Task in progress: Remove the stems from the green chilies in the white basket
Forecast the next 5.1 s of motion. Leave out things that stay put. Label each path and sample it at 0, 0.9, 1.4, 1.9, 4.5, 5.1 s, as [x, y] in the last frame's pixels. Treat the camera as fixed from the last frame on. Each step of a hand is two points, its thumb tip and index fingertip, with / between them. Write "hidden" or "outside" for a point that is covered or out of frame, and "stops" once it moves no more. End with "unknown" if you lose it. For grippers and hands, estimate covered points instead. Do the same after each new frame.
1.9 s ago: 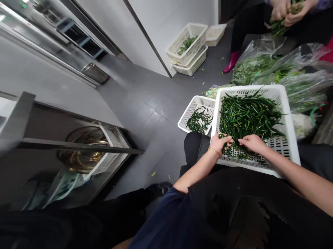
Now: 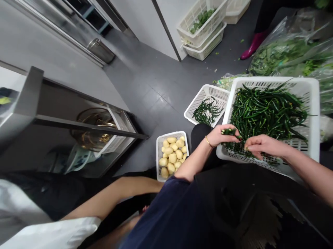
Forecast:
bunch of green chilies: [228, 132] [236, 135] hidden hidden hidden hidden
left hand: [237, 141]/[237, 136] [245, 142]/[242, 137] unknown

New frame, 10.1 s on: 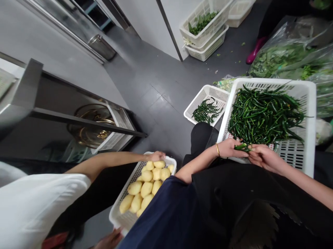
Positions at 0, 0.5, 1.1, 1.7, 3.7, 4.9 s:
bunch of green chilies: [241, 147] [235, 141] [243, 142] [250, 156] [247, 138] hidden
left hand: [250, 161]/[244, 158] [245, 148]/[246, 147] [254, 150]/[247, 147] [256, 168]/[250, 165] [257, 143]/[250, 145] unknown
right hand: [250, 152]/[258, 157] [242, 139]/[239, 138] [260, 135]/[249, 139] [260, 153]/[271, 169] [257, 135]/[253, 134] unknown

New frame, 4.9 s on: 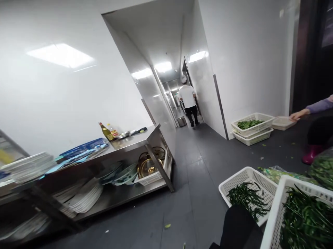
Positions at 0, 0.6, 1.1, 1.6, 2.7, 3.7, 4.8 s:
bunch of green chilies: hidden hidden outside outside [288, 235] outside [294, 241]

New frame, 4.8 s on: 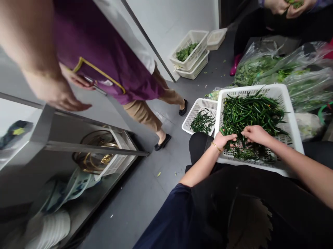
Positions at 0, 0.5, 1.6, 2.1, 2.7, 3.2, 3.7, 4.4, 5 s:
left hand: [239, 136]/[236, 136] [243, 144]/[238, 139] [245, 145]/[244, 145] [241, 150]/[239, 150] [244, 147]/[242, 150] [242, 146]/[241, 148] [251, 147]/[248, 151] [244, 143]/[239, 146] [235, 132]/[230, 136]
right hand: [240, 134]/[243, 138] [237, 131]/[241, 136] [257, 157]/[260, 158] [260, 150]/[263, 152] [251, 145]/[256, 148] [259, 145]/[263, 146] [246, 141]/[247, 146] [254, 156]/[255, 157] [246, 151]/[250, 152]

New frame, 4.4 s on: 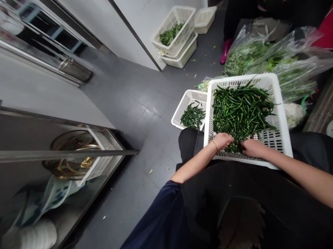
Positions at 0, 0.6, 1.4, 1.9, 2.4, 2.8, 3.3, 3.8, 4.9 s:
bunch of green chilies: hidden [220, 133] [214, 128] [215, 131] [208, 134] [209, 133] [231, 142] [219, 132] [232, 142]
left hand: [235, 139]/[230, 141] [226, 128]/[221, 133] [223, 122]/[222, 127] [223, 122]/[221, 132] [214, 124]/[214, 129] [218, 127]/[217, 130] [242, 141]/[235, 146] [227, 130]/[225, 132] [242, 153]/[236, 148]
right hand: [244, 149]/[244, 150] [236, 146]/[241, 146] [228, 130]/[232, 133] [228, 136]/[229, 136] [242, 139]/[242, 142] [228, 136]/[230, 139] [237, 135]/[238, 136] [236, 136]/[240, 140] [236, 143]/[241, 151]

